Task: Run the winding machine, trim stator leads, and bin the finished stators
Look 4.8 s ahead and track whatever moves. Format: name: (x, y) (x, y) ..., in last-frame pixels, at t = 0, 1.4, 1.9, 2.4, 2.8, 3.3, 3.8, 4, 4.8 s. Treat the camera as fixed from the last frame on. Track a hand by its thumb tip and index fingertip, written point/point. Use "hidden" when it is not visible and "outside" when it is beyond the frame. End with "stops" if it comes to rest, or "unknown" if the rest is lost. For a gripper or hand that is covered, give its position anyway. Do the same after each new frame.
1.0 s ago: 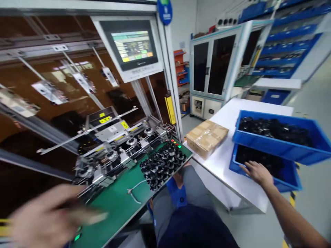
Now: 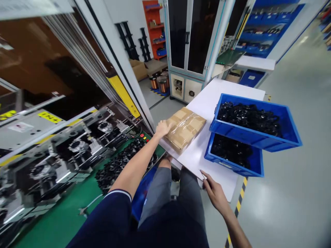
dark-handled screwdriver: (205, 178) hidden hidden (190, 141) (196, 152) (189, 121) (189, 153) (193, 146) (189, 178)
taped cardboard box: (183, 129) (190, 133) (189, 132) (188, 130) (188, 130) (188, 131) (188, 129) stops
left hand: (171, 124)/(166, 121) (182, 146)/(173, 134) (180, 143)/(173, 134) stops

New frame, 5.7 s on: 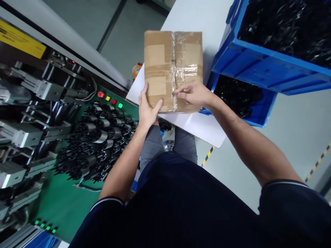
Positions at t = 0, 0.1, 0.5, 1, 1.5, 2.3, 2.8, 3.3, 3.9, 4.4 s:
dark-handled screwdriver: (183, 92) (184, 97) (181, 97) (182, 97) (186, 121) (176, 128) (176, 128) (175, 124) (173, 117) (180, 118)
taped cardboard box: (173, 71) (174, 72) (175, 71) (175, 69) (175, 70) (173, 87) stops
left hand: (163, 102)/(149, 83) (164, 102)/(148, 84) (171, 91)/(174, 87) (168, 80)/(171, 80) (175, 86)/(172, 84) (162, 114)/(174, 101) (164, 110)/(177, 97) (161, 101)/(169, 89) (165, 110)/(171, 99) (162, 109)/(169, 101)
right hand: (178, 95)/(173, 95) (177, 95)/(172, 94) (175, 96)/(170, 95) (177, 98)/(170, 96) (180, 119)/(175, 113) (172, 128)/(172, 123) (172, 128)/(173, 124) (170, 122)/(170, 119) (173, 122)/(170, 116) (176, 120)/(174, 116)

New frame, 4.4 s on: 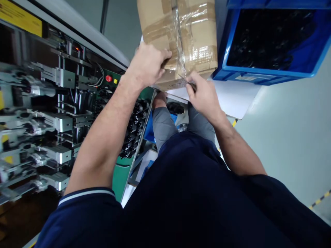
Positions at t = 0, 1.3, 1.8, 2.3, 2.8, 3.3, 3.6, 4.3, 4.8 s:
dark-handled screwdriver: (190, 83) outside (181, 3) (177, 9) (176, 1) outside (214, 25) (192, 60) (203, 73)
taped cardboard box: (179, 40) (176, 22) (167, 21) (176, 13) (177, 26) (176, 24) (172, 17) (168, 17) (175, 22)
left hand: (168, 76)/(175, 64) (153, 62)/(157, 48) (126, 59)/(128, 64) (145, 54)/(142, 59) (169, 69)/(170, 67) (181, 24)/(179, 34) (173, 14)/(178, 28) (161, 9)/(172, 24) (160, 14)/(166, 23)
right hand: (185, 85)/(183, 83) (172, 5)/outside unknown

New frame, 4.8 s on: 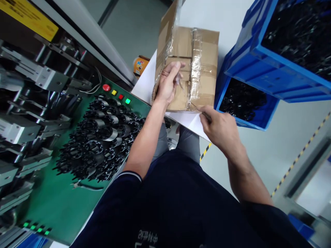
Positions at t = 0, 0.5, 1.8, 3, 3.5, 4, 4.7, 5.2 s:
dark-handled screwdriver: (204, 114) (208, 120) (206, 145) (206, 130) (194, 119) (226, 138) outside outside
taped cardboard box: (188, 69) (187, 68) (206, 79) hidden hidden (194, 70) (185, 76) (184, 75)
left hand: (178, 60)/(180, 66) (175, 55)/(186, 58) (183, 97)/(137, 53) unknown
right hand: (200, 113)/(197, 109) (204, 120)/(199, 113) (205, 147)/(201, 138) (205, 132)/(201, 127) (195, 124)/(191, 120) (226, 141)/(218, 133) outside outside

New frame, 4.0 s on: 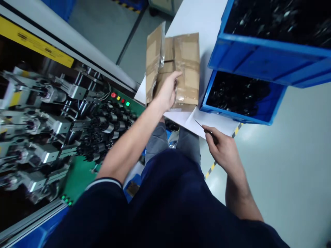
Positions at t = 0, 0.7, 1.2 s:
dark-handled screwdriver: (208, 132) outside (176, 5)
taped cardboard box: (174, 71) (169, 77) (168, 76)
left hand: (176, 72)/(185, 79) (171, 69)/(183, 61) (176, 70)/(186, 60)
right hand: (207, 134)/(203, 127) outside outside/(174, 6)

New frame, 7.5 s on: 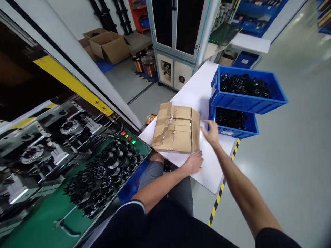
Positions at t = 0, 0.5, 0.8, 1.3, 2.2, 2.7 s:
left hand: (203, 166)/(205, 161) (159, 136)/(155, 132) (160, 133)/(157, 131) (144, 132)/(153, 130) (153, 128)/(159, 131) (167, 155)/(167, 127)
right hand: (202, 126)/(203, 122) (177, 151)/(179, 136) (180, 146)/(182, 133) (147, 125)/(147, 117) (176, 128)/(181, 132) (180, 152)/(182, 150)

